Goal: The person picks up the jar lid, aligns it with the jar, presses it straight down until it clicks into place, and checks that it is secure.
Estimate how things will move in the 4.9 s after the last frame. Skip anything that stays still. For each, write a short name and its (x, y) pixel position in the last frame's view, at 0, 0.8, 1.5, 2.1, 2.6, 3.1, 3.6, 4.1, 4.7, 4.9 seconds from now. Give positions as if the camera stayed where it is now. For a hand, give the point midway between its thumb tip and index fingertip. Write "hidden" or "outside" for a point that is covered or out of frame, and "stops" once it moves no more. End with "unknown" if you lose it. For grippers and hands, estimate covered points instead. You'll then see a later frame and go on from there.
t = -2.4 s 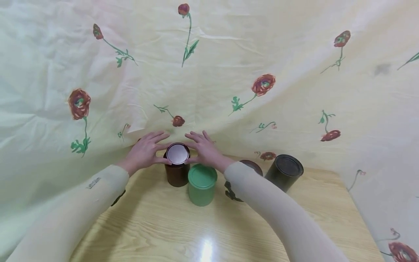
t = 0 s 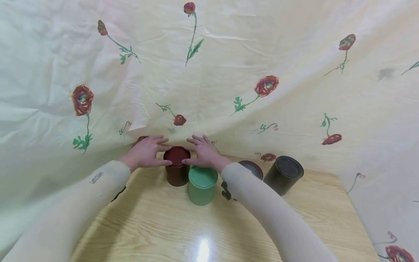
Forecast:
left hand: (177, 155) (179, 156) (180, 156) (179, 157) (180, 158) (180, 154) (192, 150) (219, 153) (254, 164) (264, 170)
right hand: (190, 154) (187, 156) (187, 156) (187, 157) (187, 157) (189, 156) (212, 158) (247, 163) (282, 174) (290, 179)

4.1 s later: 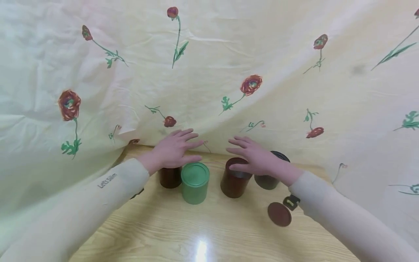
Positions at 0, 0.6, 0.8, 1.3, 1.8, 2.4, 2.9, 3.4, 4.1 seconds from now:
left hand: (209, 151) (243, 160) (252, 165) (268, 177) (282, 192) (289, 207) (285, 215) (279, 215) (277, 217)
right hand: (236, 159) (269, 168) (277, 172) (289, 179) (298, 193) (301, 206) (298, 212) (296, 215) (293, 215)

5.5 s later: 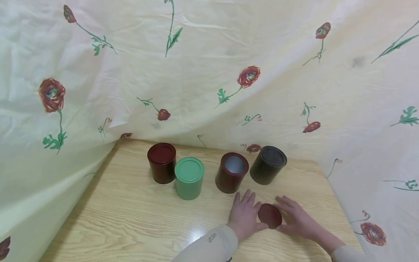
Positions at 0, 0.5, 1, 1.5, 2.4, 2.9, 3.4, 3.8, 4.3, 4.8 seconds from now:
dark red round jar lid: (270, 215) (269, 217) (269, 218) (273, 216) (276, 203) (275, 194) (263, 180) (255, 172) (246, 164) (239, 163)
left hand: (272, 215) (271, 216) (271, 216) (276, 215) (277, 201) (276, 192) (265, 178) (256, 169) (247, 163) (241, 162)
right hand: (282, 218) (281, 221) (282, 220) (287, 219) (290, 206) (289, 197) (278, 182) (267, 172) (259, 166) (253, 165)

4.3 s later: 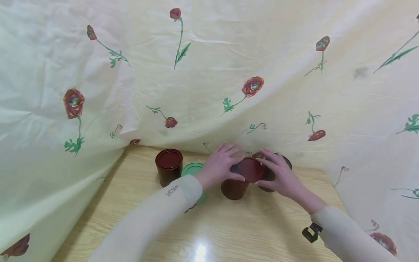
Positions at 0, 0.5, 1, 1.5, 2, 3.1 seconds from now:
dark red round jar lid: (250, 170) (243, 169) (241, 168) stops
left hand: (252, 169) (245, 167) stops
right hand: (263, 172) (257, 170) (254, 170) stops

